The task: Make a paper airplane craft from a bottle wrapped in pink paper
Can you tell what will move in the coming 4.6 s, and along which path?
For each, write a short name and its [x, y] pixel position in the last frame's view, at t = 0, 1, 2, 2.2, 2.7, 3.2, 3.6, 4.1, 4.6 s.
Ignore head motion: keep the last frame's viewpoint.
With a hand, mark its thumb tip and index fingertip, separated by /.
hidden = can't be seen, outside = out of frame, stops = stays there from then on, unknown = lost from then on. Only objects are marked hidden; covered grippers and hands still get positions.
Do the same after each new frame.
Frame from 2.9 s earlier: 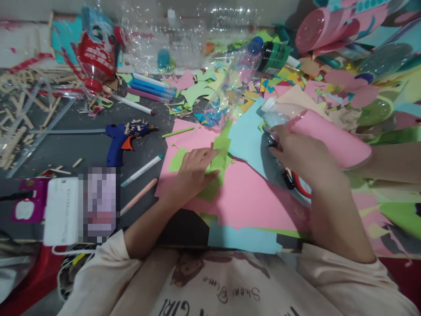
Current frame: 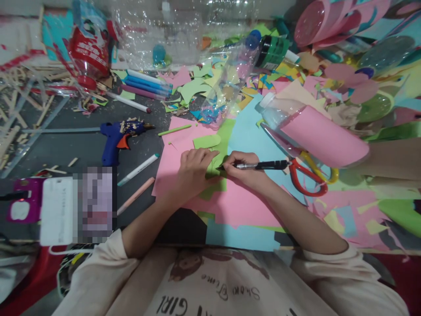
black pen: [255, 166] [260, 161] [267, 165] [262, 163] [263, 162] [265, 158] [258, 168] stops
right hand: [223, 166]/[226, 171] [230, 166]/[234, 172] [234, 157]/[240, 165] [230, 154]/[239, 165] [231, 155]/[239, 165] [234, 157]/[243, 166] [227, 164]/[236, 173] stops

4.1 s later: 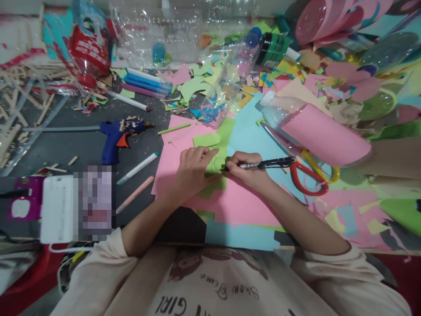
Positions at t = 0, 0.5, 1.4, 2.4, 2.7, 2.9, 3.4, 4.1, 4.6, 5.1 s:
black pen: [259, 165] [260, 165] [265, 161] [272, 164] [268, 164] [268, 163] [258, 169] [257, 172] stops
right hand: [227, 165]/[237, 173] [228, 164]/[239, 173] [234, 157]/[243, 168] [248, 141]/[240, 143] [238, 147]/[233, 154] [232, 151]/[232, 156] [226, 163]/[226, 165] [227, 165]/[228, 169] [223, 167]/[225, 172] [223, 166]/[224, 171]

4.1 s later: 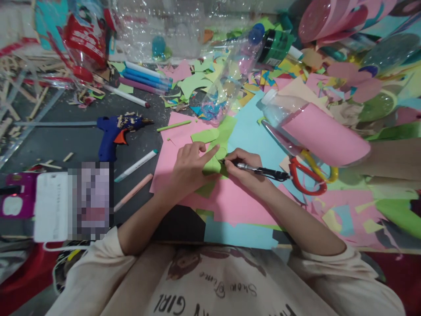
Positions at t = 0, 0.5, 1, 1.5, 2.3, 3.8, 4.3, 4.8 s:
black pen: [257, 170] [253, 172] [256, 171] [252, 172] [254, 168] [251, 163] [274, 160] [261, 161]
left hand: [220, 173]/[217, 147] [220, 172]/[217, 147] [219, 172]/[217, 147] [221, 172]/[216, 147] [210, 172]/[216, 148] [210, 173]/[217, 147] [219, 174]/[219, 150] [219, 172]/[218, 148]
right hand: [227, 163]/[228, 168] [223, 165]/[225, 171] [223, 165]/[224, 169] [223, 171]/[225, 176] [222, 169]/[227, 175] [223, 172]/[236, 177] [237, 147]/[239, 156] [228, 154]/[234, 163]

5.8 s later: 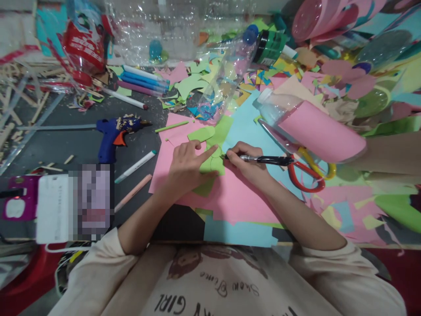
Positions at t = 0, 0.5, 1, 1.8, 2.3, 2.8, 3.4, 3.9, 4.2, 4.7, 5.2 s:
black pen: [259, 159] [258, 159] [267, 153] [261, 159] [260, 159] [256, 162] [273, 159] [276, 151] [267, 157] [259, 155] [256, 157]
larger green paper piece: [212, 165] [212, 164] [213, 163] [212, 162] [212, 162] [211, 162] [215, 164] [220, 171] [220, 171] [218, 174] [218, 175]
left hand: [220, 172]/[215, 146] [220, 172]/[215, 147] [219, 171]/[214, 146] [218, 169]/[211, 143] [217, 169]/[212, 143] [217, 168]/[212, 143] [219, 173]/[216, 149] [214, 174]/[223, 164] [210, 175]/[222, 164] [213, 184]/[223, 171] [215, 185]/[223, 172]
right hand: [227, 153]/[234, 163] [226, 153]/[234, 163] [232, 153]/[241, 163] [230, 154]/[235, 164] [227, 160]/[237, 169] [225, 164]/[237, 171] [253, 135]/[244, 138] [241, 136]/[241, 146] [234, 141]/[236, 146] [221, 153]/[232, 163] [223, 157]/[232, 166]

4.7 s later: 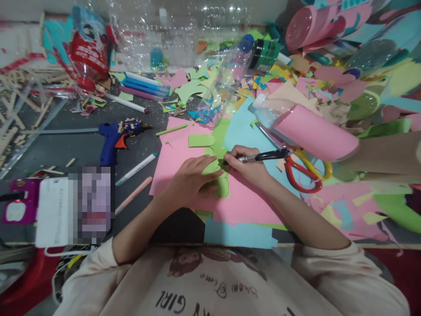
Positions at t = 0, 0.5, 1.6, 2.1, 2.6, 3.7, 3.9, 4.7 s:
black pen: [257, 157] [255, 158] [263, 157] [254, 163] [251, 164] [260, 159] stops
right hand: [220, 155]/[232, 165] [222, 159]/[231, 168] [230, 148]/[235, 160] [221, 161]/[226, 168] [221, 156]/[224, 164] [229, 155]/[240, 166] [228, 157]/[239, 166] [230, 153]/[240, 163]

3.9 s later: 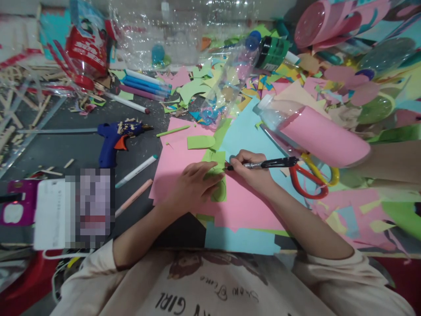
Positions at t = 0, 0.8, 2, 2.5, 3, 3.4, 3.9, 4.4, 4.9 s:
black pen: [262, 164] [264, 162] [262, 162] [266, 161] [268, 159] [266, 158] [251, 170] [265, 174] [258, 172]
larger green paper piece: [216, 177] [217, 177] [219, 179] [219, 179] [219, 181] [219, 180] [220, 179] [220, 177] [196, 158]
left hand: [215, 186]/[222, 177] [215, 186]/[222, 177] [218, 190]/[225, 176] [218, 190]/[224, 177] [218, 190]/[224, 176] [218, 190]/[225, 176] [219, 188]/[225, 175] [217, 181]/[213, 181] [202, 160]/[196, 156]
right hand: [231, 160]/[242, 170] [234, 156]/[243, 167] [231, 153]/[239, 165] [234, 152]/[242, 165] [236, 155]/[246, 165] [235, 157]/[248, 166] [231, 155]/[226, 153] [234, 161]/[233, 152] [242, 162]/[231, 155]

